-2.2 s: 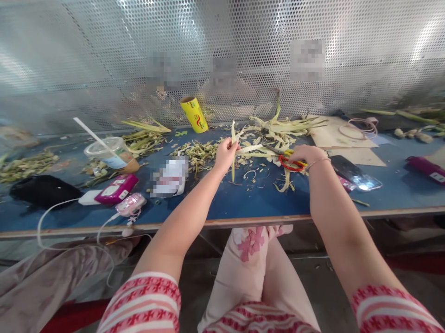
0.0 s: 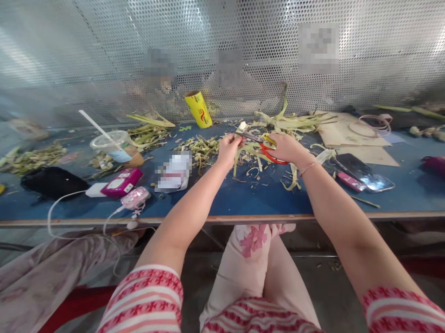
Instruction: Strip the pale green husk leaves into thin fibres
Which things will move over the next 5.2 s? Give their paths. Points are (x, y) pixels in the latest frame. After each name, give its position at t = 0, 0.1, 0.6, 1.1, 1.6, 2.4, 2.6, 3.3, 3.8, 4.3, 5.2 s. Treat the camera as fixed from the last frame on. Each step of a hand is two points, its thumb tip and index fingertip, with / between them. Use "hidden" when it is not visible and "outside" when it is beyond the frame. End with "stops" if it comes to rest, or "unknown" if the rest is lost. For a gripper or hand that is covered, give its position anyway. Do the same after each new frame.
scissors with red and yellow handles: (264, 144) (264, 145) (265, 144) (292, 153) (297, 153) stops
pale green husk leaf: (238, 141) (237, 140) (238, 141) (234, 132) (240, 141) (245, 155) (242, 153) (244, 149) (245, 147) (246, 140) (261, 134)
left hand: (241, 136)/(243, 138) (241, 136)/(243, 138) (242, 135)/(242, 138) (238, 130)/(239, 131) (243, 131)/(243, 132) (248, 140)/(247, 140) (251, 142)/(247, 141) (246, 138)/(247, 135) (246, 138)/(247, 133) (245, 127)/(247, 122) (254, 145)/(250, 134)
right hand: (260, 150)/(268, 146) (260, 150)/(269, 147) (261, 148)/(272, 148) (282, 142)/(288, 141) (251, 145)/(255, 150) (256, 150)/(252, 141) (247, 154)/(245, 154) (252, 150)/(245, 150) (257, 148)/(253, 149) (247, 139)/(248, 142) (256, 141)/(256, 139)

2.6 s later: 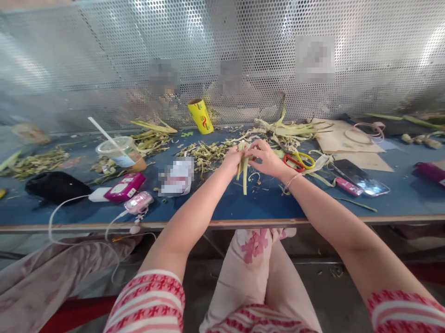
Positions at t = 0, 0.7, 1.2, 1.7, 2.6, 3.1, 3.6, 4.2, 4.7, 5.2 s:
pale green husk leaf: (243, 159) (245, 155) (246, 153) (247, 146) (261, 141) (260, 144) (259, 148) (260, 151) (258, 153) (258, 155)
left hand: (252, 148)/(248, 147) (247, 145)/(248, 142) (247, 144)/(248, 140) (246, 134)/(249, 129) (255, 151)/(251, 140) (252, 151)/(254, 151) (254, 151)/(252, 149) (253, 144)/(251, 149) (253, 146)/(249, 151) (249, 143)/(249, 148)
right hand: (249, 160)/(246, 160) (253, 156)/(247, 156) (258, 154)/(253, 155) (249, 145)/(249, 148) (257, 148)/(257, 146) (257, 151)/(256, 147) (253, 145)/(257, 145) (251, 147)/(255, 148) (258, 151)/(255, 152) (255, 142)/(258, 148)

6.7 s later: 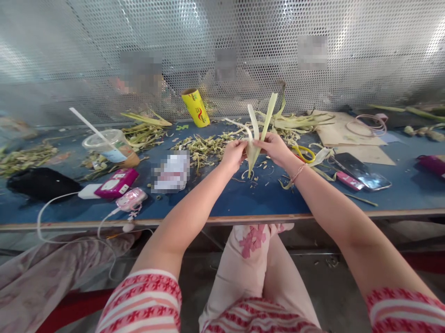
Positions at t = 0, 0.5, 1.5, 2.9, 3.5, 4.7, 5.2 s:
left hand: (247, 141)/(247, 144) (256, 142)/(254, 141) (249, 146)/(247, 141) (251, 142)/(247, 138) (256, 148)/(253, 142) (250, 149)/(252, 140) (254, 143)/(246, 136)
right hand: (249, 143)/(252, 142) (252, 138)/(256, 140) (255, 146)/(250, 143) (252, 135)/(257, 140) (263, 133)/(262, 139) (259, 148)/(253, 138) (258, 137)/(259, 140)

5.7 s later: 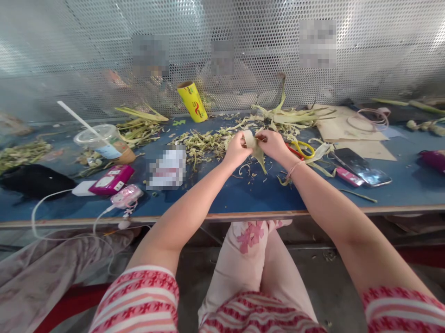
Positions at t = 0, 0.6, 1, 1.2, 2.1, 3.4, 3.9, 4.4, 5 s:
left hand: (252, 152)/(252, 136) (252, 152)/(257, 134) (252, 152)/(259, 132) (252, 151)/(254, 132) (242, 128)/(238, 133) (250, 134)/(249, 136) (247, 133)/(246, 135) (249, 135)/(248, 137) (256, 138)/(251, 138)
right hand: (260, 142)/(254, 138) (261, 133)/(259, 134) (262, 135)/(261, 134) (259, 135)/(257, 136) (244, 144)/(249, 139) (250, 133)/(253, 135) (251, 132)/(252, 132) (248, 137)/(249, 138) (248, 131)/(255, 137)

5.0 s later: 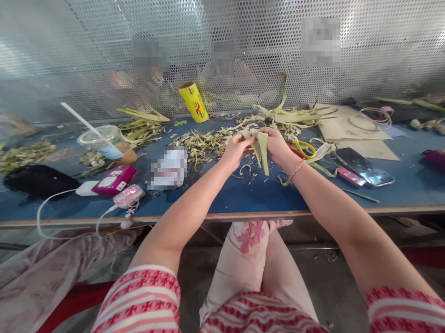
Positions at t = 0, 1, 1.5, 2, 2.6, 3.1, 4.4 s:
pale green husk leaf: (259, 145) (255, 138) (256, 137) (254, 135) (253, 138) (254, 139) (257, 137)
right hand: (248, 131)/(256, 137) (252, 140)/(255, 139) (252, 134)/(257, 134) (250, 134)/(255, 134) (249, 131)/(254, 135) (248, 132)/(257, 136) (249, 136)/(253, 138)

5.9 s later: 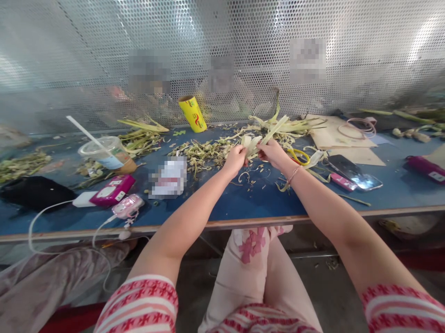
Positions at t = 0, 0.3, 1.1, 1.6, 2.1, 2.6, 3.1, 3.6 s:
pale green husk leaf: (252, 145) (251, 145) (253, 141) (256, 140) (267, 135) (272, 135) (245, 120) (218, 126)
left hand: (249, 148)/(250, 152) (245, 145)/(249, 147) (253, 149)/(248, 161) (254, 150)/(251, 149) (256, 150)/(253, 148) (254, 148)/(252, 149) (229, 135)/(225, 137) (215, 135)/(212, 138)
right hand: (255, 146)/(256, 146) (253, 146)/(253, 147) (247, 142)/(257, 145) (245, 145)/(250, 144) (257, 133)/(264, 135) (268, 124)/(275, 127) (271, 124)/(274, 125) (237, 171)/(230, 170)

